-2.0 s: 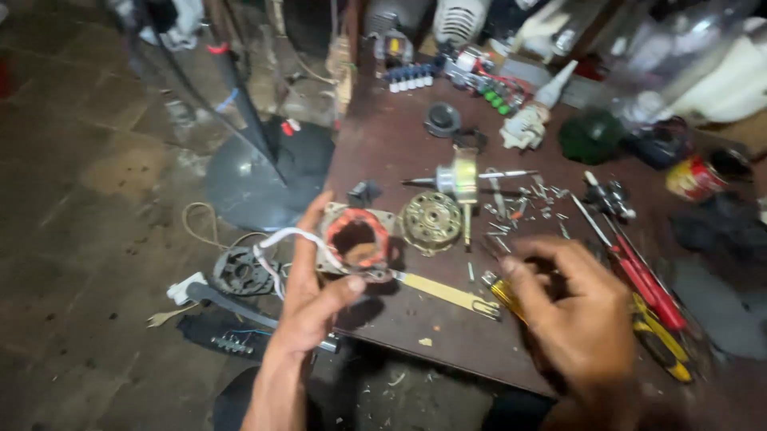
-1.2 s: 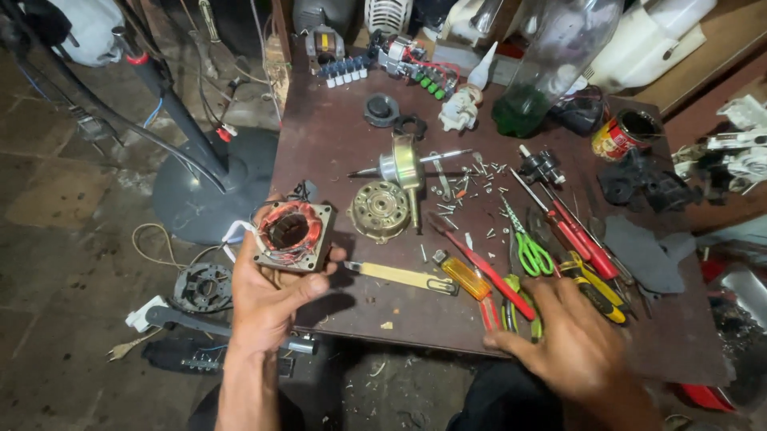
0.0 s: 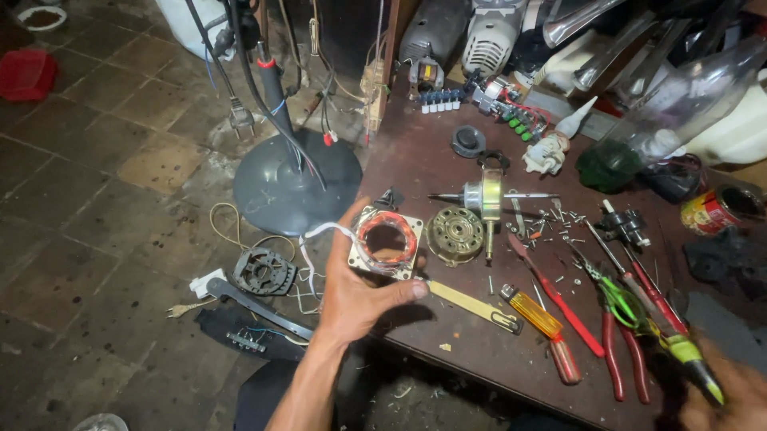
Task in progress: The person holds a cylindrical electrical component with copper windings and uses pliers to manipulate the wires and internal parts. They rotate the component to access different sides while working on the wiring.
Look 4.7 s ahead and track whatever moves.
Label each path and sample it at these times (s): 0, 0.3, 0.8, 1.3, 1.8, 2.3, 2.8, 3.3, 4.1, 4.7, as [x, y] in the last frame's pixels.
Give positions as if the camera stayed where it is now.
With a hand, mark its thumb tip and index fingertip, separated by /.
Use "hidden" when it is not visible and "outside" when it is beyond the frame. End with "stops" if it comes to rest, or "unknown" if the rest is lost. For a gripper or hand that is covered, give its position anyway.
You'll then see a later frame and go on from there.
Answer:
motor stator with copper windings and white lead: [386, 241] [393, 242] [401, 249] [399, 250] [396, 250] [391, 249] stops
green and black long-nose pliers: [676, 344] [622, 335] [484, 327] [467, 324] [461, 324] [443, 331] [449, 325] [449, 324] [447, 323] [451, 328]
left hand: [424, 291]/[369, 201] [433, 288]/[375, 205] [443, 299]/[385, 213] [436, 302]/[384, 212] [433, 305]/[381, 207] [424, 301]/[380, 213] [423, 303]/[371, 209] [423, 297]/[374, 208] [422, 301]/[372, 207] [420, 306]/[370, 208]
right hand: [692, 370]/[697, 329] [638, 383]/[640, 313] [486, 335]/[499, 297] [484, 330]/[488, 297] [477, 325]/[478, 296] [443, 346]/[445, 308] [460, 332]/[470, 298] [455, 333]/[462, 299] [472, 330]/[460, 298] [451, 345]/[447, 304]

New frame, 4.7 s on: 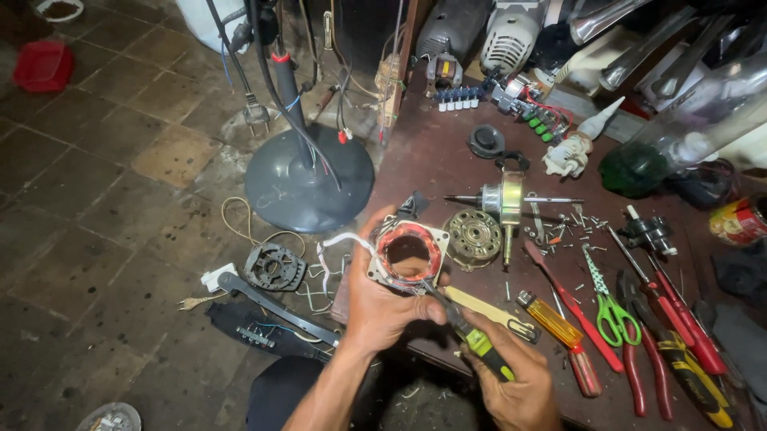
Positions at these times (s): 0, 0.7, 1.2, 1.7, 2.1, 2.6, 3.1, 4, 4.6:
motor stator with copper windings and white lead: [409, 254] [410, 261] [410, 264] [418, 263] [422, 268] [421, 274] [421, 262] [418, 239] [424, 246]
green and black long-nose pliers: [475, 339] [480, 341] [479, 340] [490, 340] [498, 349] [498, 361] [519, 353] [514, 322] [474, 317]
orange lighter: [551, 320] [551, 320] [551, 320] [551, 320] [551, 320] [551, 320] [551, 320] [551, 320] [531, 298]
left hand: [442, 314]/[391, 211] [446, 317]/[394, 216] [446, 318]/[397, 219] [455, 326]/[404, 218] [455, 336]/[408, 219] [449, 349]/[409, 221] [457, 320]/[402, 213] [418, 271]/[382, 199] [420, 283]/[395, 212]
right hand: [470, 353]/[467, 310] [465, 356]/[465, 316] [463, 355]/[458, 316] [475, 349]/[476, 304] [489, 358]/[489, 308] [486, 358]/[490, 313] [512, 363]/[526, 310] [482, 342]/[509, 300] [540, 317]/[539, 282]

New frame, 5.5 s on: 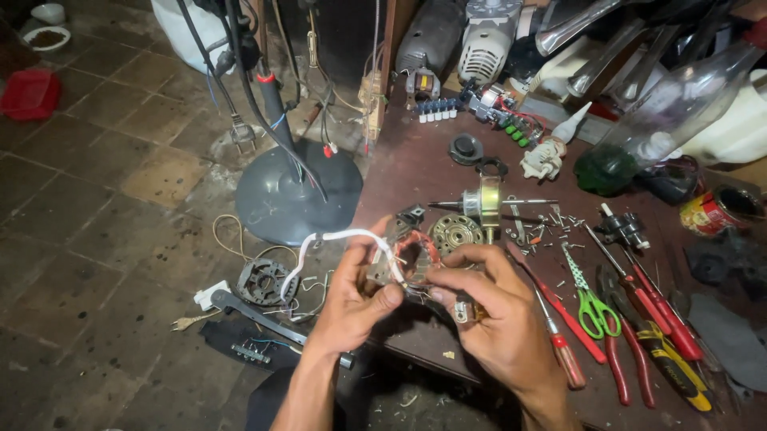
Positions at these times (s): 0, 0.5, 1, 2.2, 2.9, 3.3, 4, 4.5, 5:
motor stator with copper windings and white lead: [405, 259] [405, 257] [407, 256] [404, 247] [384, 251] [384, 251] [393, 239] [397, 240] [399, 258]
orange lighter: [464, 312] [480, 301] [482, 299] [501, 273] [470, 286] [471, 289] [454, 279] [461, 300] [469, 289]
left hand: [400, 293]/[388, 222] [401, 292]/[389, 233] [408, 294]/[388, 227] [412, 286]/[377, 214] [408, 284]/[363, 221] [407, 281]/[362, 234] [374, 263]/[354, 202] [377, 274]/[358, 206] [365, 251]/[375, 279]
right hand: [434, 301]/[427, 273] [441, 288]/[435, 275] [456, 287]/[452, 281] [445, 271]/[457, 259] [427, 277]/[427, 273] [428, 278]/[425, 269] [448, 291]/[440, 259] [461, 298]/[452, 256] [410, 308]/[438, 235]

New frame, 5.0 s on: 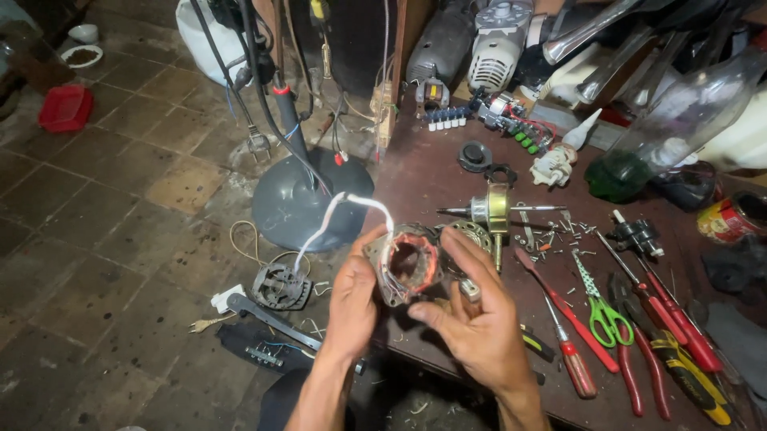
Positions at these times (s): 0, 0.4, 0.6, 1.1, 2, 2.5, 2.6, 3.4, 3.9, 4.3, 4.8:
orange lighter: [470, 293] [462, 300] [459, 304] [454, 305] [448, 301] [444, 285] [451, 301] [444, 294] stops
left hand: [371, 256]/[382, 284] [398, 310]/[394, 222] [408, 306]/[394, 227] [415, 301]/[392, 228] [423, 295]/[382, 227] [424, 284]/[377, 229] [427, 287]/[376, 232] [437, 286]/[387, 233] [442, 290]/[395, 234] stops
right hand: [415, 313]/[443, 241] [412, 308]/[446, 245] [411, 300]/[446, 246] [413, 297]/[448, 248] [403, 303]/[442, 247] [435, 299]/[438, 254] [457, 284]/[439, 261] [448, 277]/[440, 273] [453, 280]/[440, 273] stops

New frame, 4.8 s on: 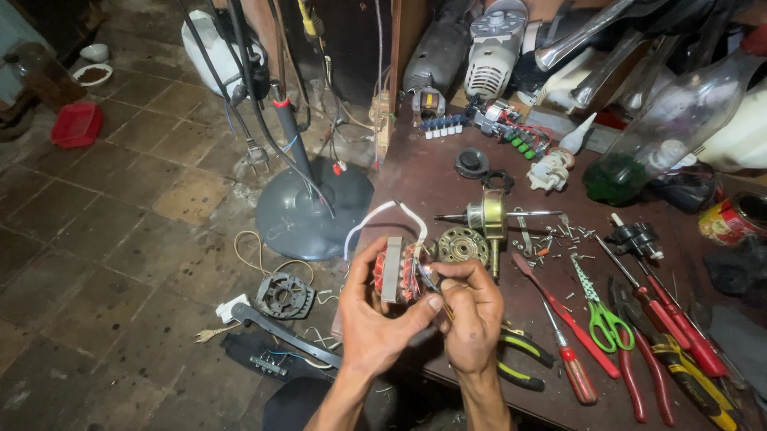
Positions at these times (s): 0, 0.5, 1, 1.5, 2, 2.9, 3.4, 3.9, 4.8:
orange lighter: [441, 298] [441, 298] [442, 299] [441, 301] [442, 302] [442, 299] [443, 299] [444, 301] [501, 315]
right hand: [451, 285]/[436, 278] [451, 285]/[437, 278] [450, 287]/[438, 281] [452, 289]/[438, 281] [453, 289]/[442, 284] [454, 286]/[440, 279] [453, 285]/[441, 278] [454, 284]/[441, 278] [498, 314]/[492, 294]

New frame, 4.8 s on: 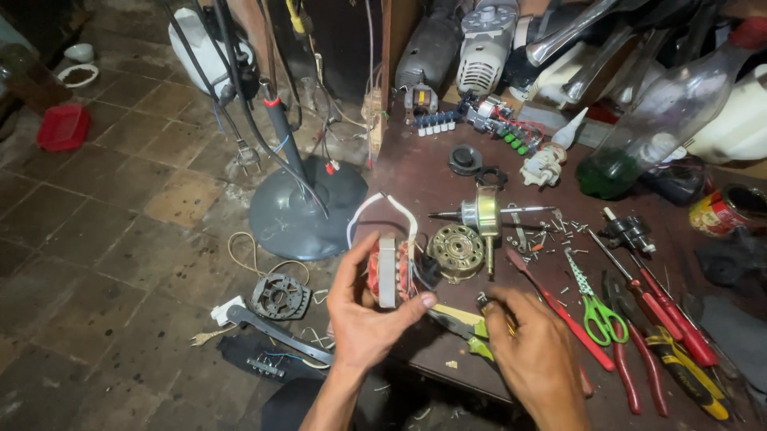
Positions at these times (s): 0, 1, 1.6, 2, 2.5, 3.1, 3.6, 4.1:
motor stator with copper windings and white lead: [391, 272] [412, 295] [412, 297] [410, 296] [379, 280] [369, 271] [373, 271] [385, 278]
beige utility knife: [463, 317] [463, 317] [463, 317] [463, 317] [463, 317] [442, 317] [481, 268] hidden
left hand: [429, 300]/[377, 236] [440, 317]/[388, 261] [436, 314]/[387, 264] [424, 308]/[383, 265] [418, 307]/[357, 244] [408, 297]/[356, 233] [404, 302]/[364, 233] [415, 312]/[380, 238]
right hand: [494, 310]/[488, 290] [452, 308]/[477, 282] [448, 310]/[464, 279] [445, 304]/[467, 278] [468, 291]/[454, 275] [466, 312]/[459, 315] [472, 273]/[457, 250] [418, 283]/[415, 272]

